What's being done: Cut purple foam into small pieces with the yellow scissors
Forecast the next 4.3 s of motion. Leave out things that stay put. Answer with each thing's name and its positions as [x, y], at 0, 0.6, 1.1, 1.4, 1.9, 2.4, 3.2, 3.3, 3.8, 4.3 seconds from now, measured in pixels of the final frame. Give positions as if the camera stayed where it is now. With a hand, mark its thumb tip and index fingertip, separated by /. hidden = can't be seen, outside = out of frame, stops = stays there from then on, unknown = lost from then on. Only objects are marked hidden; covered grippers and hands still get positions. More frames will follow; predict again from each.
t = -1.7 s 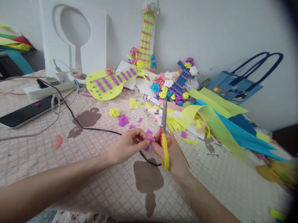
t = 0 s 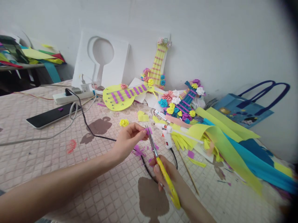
yellow-handled scissors: [158, 159] [157, 159] [157, 158] [162, 155] [170, 151] [168, 150] [166, 151] [167, 151] [169, 149] [169, 148]
small purple foam piece: [149, 131] [149, 131] [148, 130] [151, 140] [155, 162] [155, 163] [158, 157] [158, 158] [156, 159] [154, 161]
left hand: [147, 131]/[144, 134] [148, 131]/[145, 134] [147, 130]/[144, 134] [153, 139]/[149, 142] [157, 163]/[153, 163] [157, 165]/[153, 165] [161, 159]/[156, 159] [160, 161]/[156, 158] [154, 162]/[154, 159] [151, 162]/[156, 163]
right hand: [151, 165]/[153, 169] [149, 165]/[152, 170] [148, 167]/[155, 172] [159, 158]/[156, 166] [158, 163]/[162, 157] [156, 165]/[161, 157] [155, 164]/[161, 157] [155, 163]/[162, 156] [158, 159]/[161, 156] [158, 158]/[162, 155]

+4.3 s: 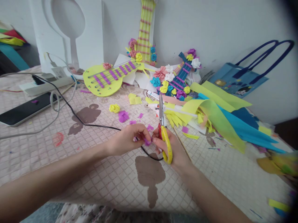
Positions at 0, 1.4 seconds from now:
left hand: [145, 142]/[149, 143] [152, 139]/[148, 133]

